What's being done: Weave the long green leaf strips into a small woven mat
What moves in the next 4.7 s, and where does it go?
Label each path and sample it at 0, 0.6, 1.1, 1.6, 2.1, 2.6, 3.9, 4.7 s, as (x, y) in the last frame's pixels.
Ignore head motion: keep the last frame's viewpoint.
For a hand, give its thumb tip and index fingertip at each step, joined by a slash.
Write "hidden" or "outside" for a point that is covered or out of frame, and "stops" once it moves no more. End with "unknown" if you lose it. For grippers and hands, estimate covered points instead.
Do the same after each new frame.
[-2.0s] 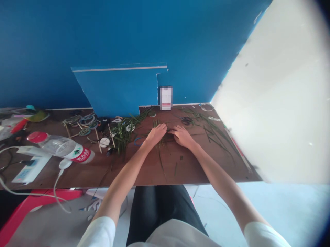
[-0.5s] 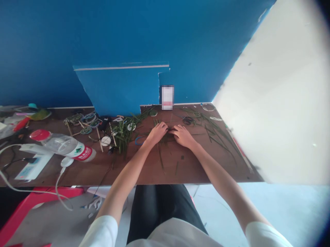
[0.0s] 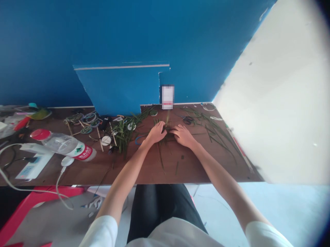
left hand: (164, 130)/(166, 127) (165, 129)/(167, 128) (163, 126)/(166, 127) (164, 125)/(165, 126) (165, 127)/(165, 127) (163, 126)/(166, 126) (170, 134)/(169, 124) (168, 136)/(168, 126)
right hand: (175, 135)/(168, 132) (172, 132)/(170, 128) (170, 133)/(168, 128) (170, 134)/(168, 128) (171, 133)/(168, 128) (171, 133)/(168, 128) (172, 132)/(170, 127) (170, 133)/(168, 125)

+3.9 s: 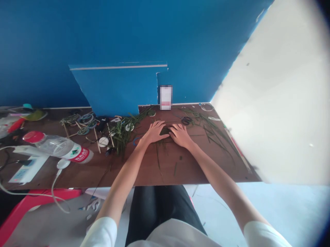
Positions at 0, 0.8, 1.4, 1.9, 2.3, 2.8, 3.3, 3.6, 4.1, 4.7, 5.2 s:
left hand: (168, 135)/(167, 125) (166, 136)/(166, 127) (164, 135)/(166, 130) (163, 132)/(165, 130) (165, 136)/(165, 131) (163, 136)/(164, 134) (164, 139)/(164, 134) (166, 140)/(164, 134) (158, 133)/(159, 130) (152, 143)/(153, 140) (153, 143)/(152, 142)
right hand: (170, 133)/(168, 128) (169, 134)/(166, 126) (169, 134)/(166, 127) (169, 134)/(166, 127) (169, 134)/(166, 127) (171, 135)/(166, 134) (170, 135)/(165, 134) (170, 135)/(165, 134) (168, 136)/(165, 135) (166, 143)/(166, 140) (166, 141)/(166, 141)

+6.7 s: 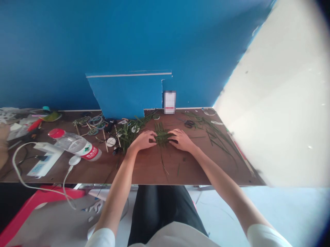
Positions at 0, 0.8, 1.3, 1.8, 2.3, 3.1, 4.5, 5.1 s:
left hand: (156, 143)/(155, 143) (149, 138)/(151, 141) (147, 139)/(147, 141) (148, 139)/(148, 141) (154, 141)/(155, 141) (157, 142)/(159, 140) (160, 140)/(161, 139) (159, 138)/(160, 138)

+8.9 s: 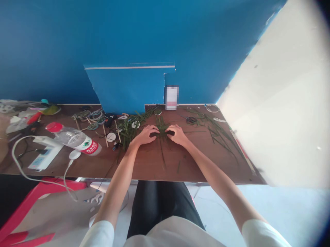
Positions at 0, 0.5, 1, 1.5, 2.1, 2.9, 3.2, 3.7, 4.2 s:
left hand: (156, 136)/(160, 134) (155, 136)/(160, 134) (157, 132)/(159, 132) (158, 132)/(157, 133) (155, 132)/(156, 133) (156, 132)/(156, 133) (157, 131)/(157, 132) (155, 137)/(159, 130) (157, 137)/(159, 125)

